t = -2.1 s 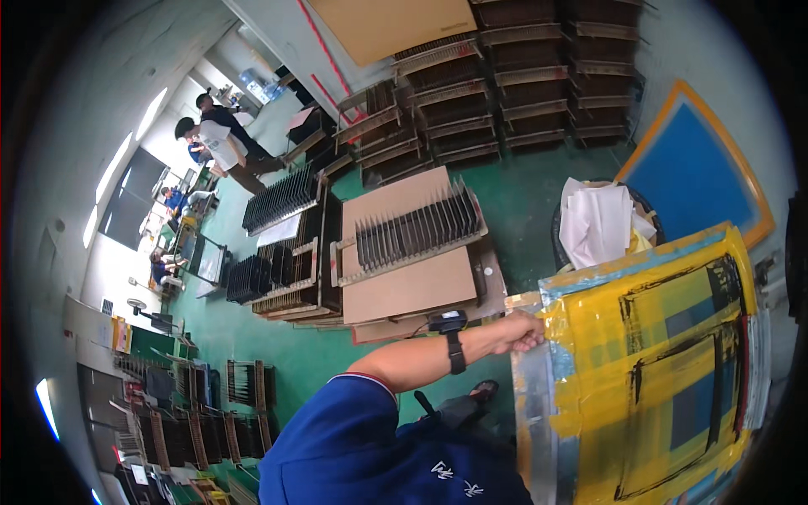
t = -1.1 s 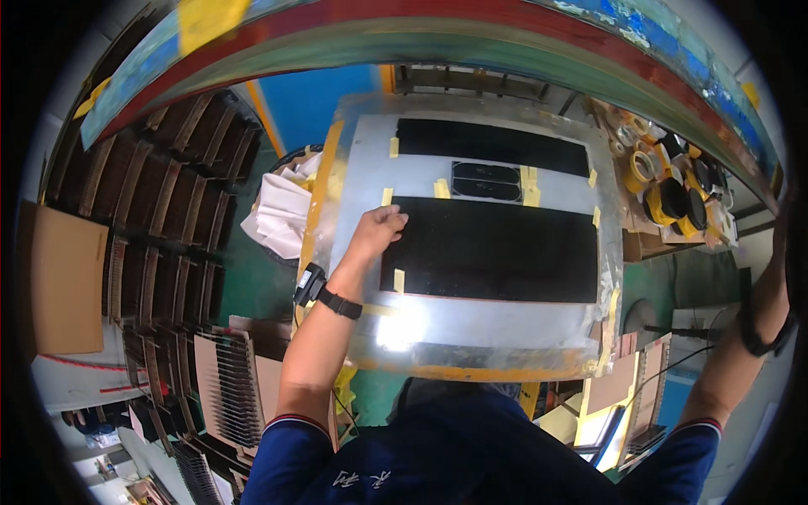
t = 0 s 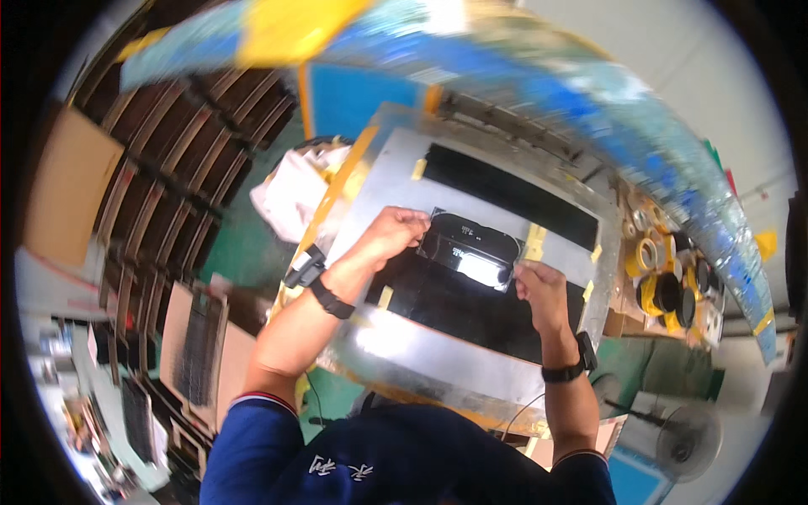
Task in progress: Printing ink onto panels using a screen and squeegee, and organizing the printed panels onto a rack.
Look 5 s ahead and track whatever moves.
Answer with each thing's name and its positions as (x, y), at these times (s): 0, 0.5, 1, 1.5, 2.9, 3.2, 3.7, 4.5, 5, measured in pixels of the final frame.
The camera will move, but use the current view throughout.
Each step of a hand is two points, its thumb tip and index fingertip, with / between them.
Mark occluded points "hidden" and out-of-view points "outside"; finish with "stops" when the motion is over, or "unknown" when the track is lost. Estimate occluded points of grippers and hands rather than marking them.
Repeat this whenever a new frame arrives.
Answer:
black printed circuit panel: (470, 251) (284, 371) (256, 418) (275, 439) (218, 474) (219, 474) (219, 472) (223, 465) (226, 485)
left hand: (426, 224)/(430, 224) (223, 367)/(233, 342) (206, 416)/(213, 395) (262, 468)/(262, 462) (254, 504)/(251, 498) (254, 504)/(251, 497) (254, 500)/(251, 493) (240, 495)/(240, 491) outside
right hand: (520, 270)/(517, 270) (367, 386)/(365, 382) (322, 427)/(319, 420) (285, 400)/(284, 392) (181, 443)/(186, 442) (181, 443)/(187, 442) (181, 443)/(187, 443) (199, 430)/(204, 429) (203, 453)/(206, 452)

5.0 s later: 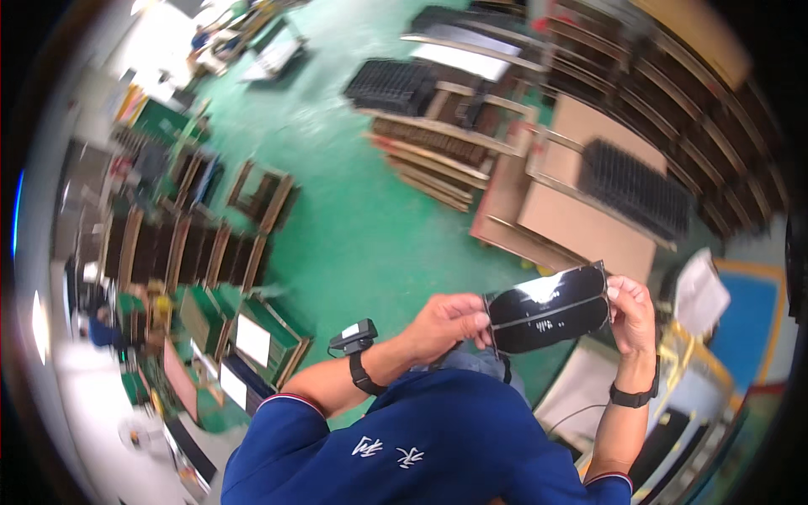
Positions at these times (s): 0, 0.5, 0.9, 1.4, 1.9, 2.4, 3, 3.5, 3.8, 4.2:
black printed circuit panel: (547, 309) (297, 209) (238, 141) (241, 52) (267, 11) outside outside outside outside outside
left hand: (480, 318)/(489, 319) (278, 254)/(286, 251) (226, 177)/(230, 177) (229, 76)/(232, 75) (255, 24)/(259, 23) outside outside outside outside outside
right hand: (607, 287)/(601, 286) (313, 157)/(311, 161) (261, 86)/(245, 111) (264, 18)/(253, 31) outside outside outside outside outside outside

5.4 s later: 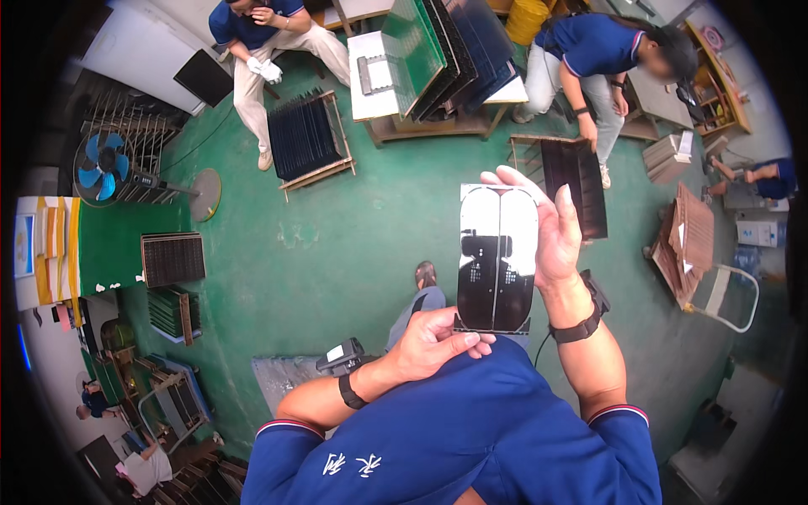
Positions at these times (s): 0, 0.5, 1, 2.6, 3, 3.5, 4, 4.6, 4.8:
black printed circuit panel: (497, 259) (507, 247) (512, 243) (507, 246) (502, 250) (496, 256) (494, 255) stops
left hand: (474, 336)/(487, 329) (486, 326)/(500, 318) (491, 323)/(505, 315) (423, 242)/(441, 233) (417, 243)/(435, 237) (412, 245)/(430, 240) stops
right hand: (568, 184)/(501, 169) (579, 172)/(508, 159) (582, 169)/(511, 159) (591, 247)/(595, 218) (582, 249)/(569, 233) (575, 256)/(562, 247) (571, 255)/(561, 248) (569, 255)/(561, 248) (563, 253)/(554, 247)

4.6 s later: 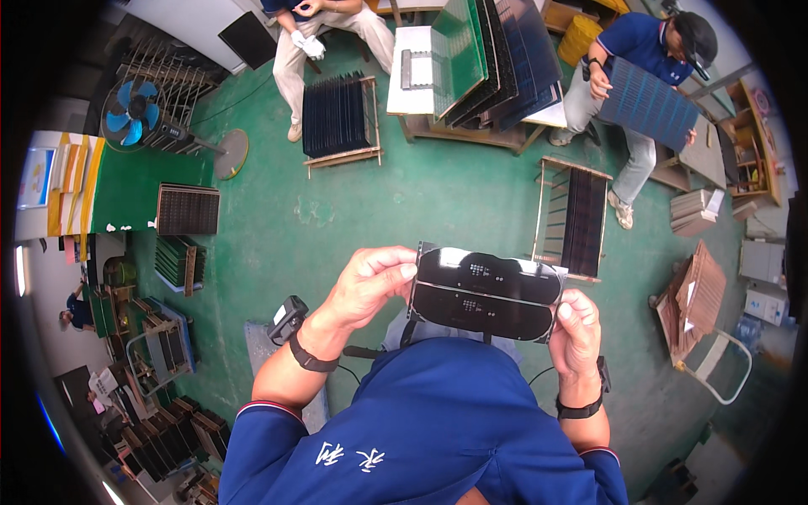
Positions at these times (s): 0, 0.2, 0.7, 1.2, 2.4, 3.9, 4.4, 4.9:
black printed circuit panel: (486, 293) (483, 291) (495, 278) (522, 276) (508, 275) (490, 271) stops
left hand: (409, 266)/(429, 262) (407, 268)/(426, 264) (418, 285)/(435, 275) (453, 314)/(468, 309) (429, 269)/(447, 260) (475, 189)/(489, 193) stops
right hand: (562, 307)/(557, 298) (558, 303)/(551, 295) (570, 265)/(555, 259) (579, 225)/(562, 222) (583, 268)/(574, 264) (515, 350)/(509, 337) stops

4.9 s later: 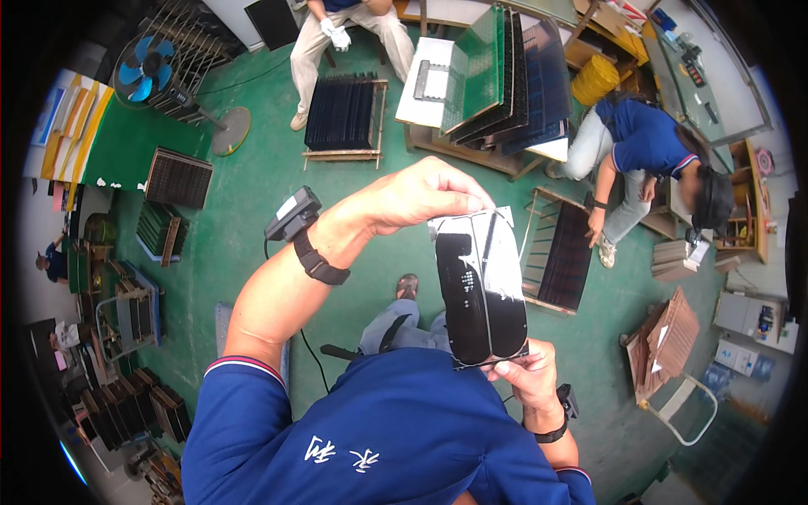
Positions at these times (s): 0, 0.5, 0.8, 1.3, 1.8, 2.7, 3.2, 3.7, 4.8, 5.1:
black printed circuit panel: (481, 287) (478, 288) (476, 288) (473, 290) (472, 293) (474, 308) (481, 312) (512, 321) (521, 310) (516, 308)

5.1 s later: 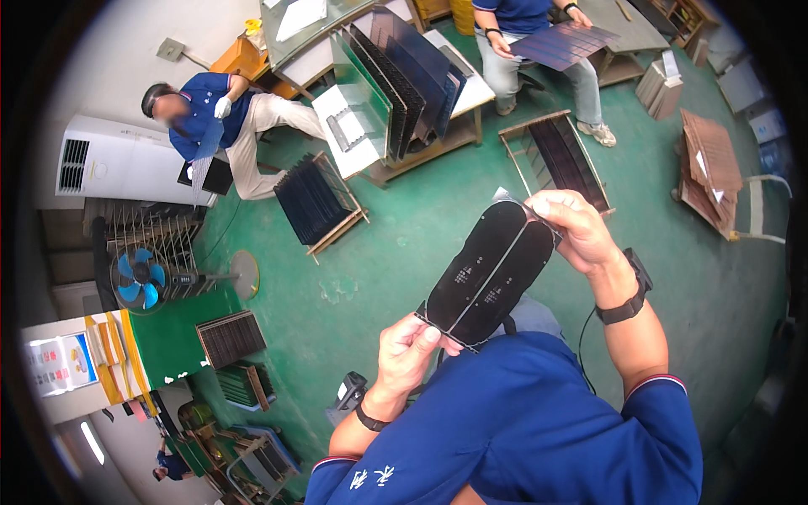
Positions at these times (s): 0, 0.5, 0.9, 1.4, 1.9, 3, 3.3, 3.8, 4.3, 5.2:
black printed circuit panel: (490, 273) (487, 271) (483, 268) (448, 270) (408, 276) (413, 265) (406, 269) (372, 346) (374, 390) (452, 481)
left hand: (433, 330)/(447, 323) (435, 332)/(451, 324) (429, 327)/(444, 324) (380, 301)/(393, 286) (332, 290)/(348, 272) (339, 278)/(356, 264) (332, 289)/(348, 273) (336, 398)/(339, 380) (358, 442)/(356, 426) outside/(457, 498)
right hand: (541, 204)/(522, 214) (529, 199)/(513, 210) (525, 197)/(508, 207) (519, 225)/(507, 229) (496, 254)/(486, 255) (494, 240)/(482, 241) (488, 239)/(477, 241) (404, 275)/(401, 284) (383, 322)/(382, 329) (428, 455)/(429, 455)

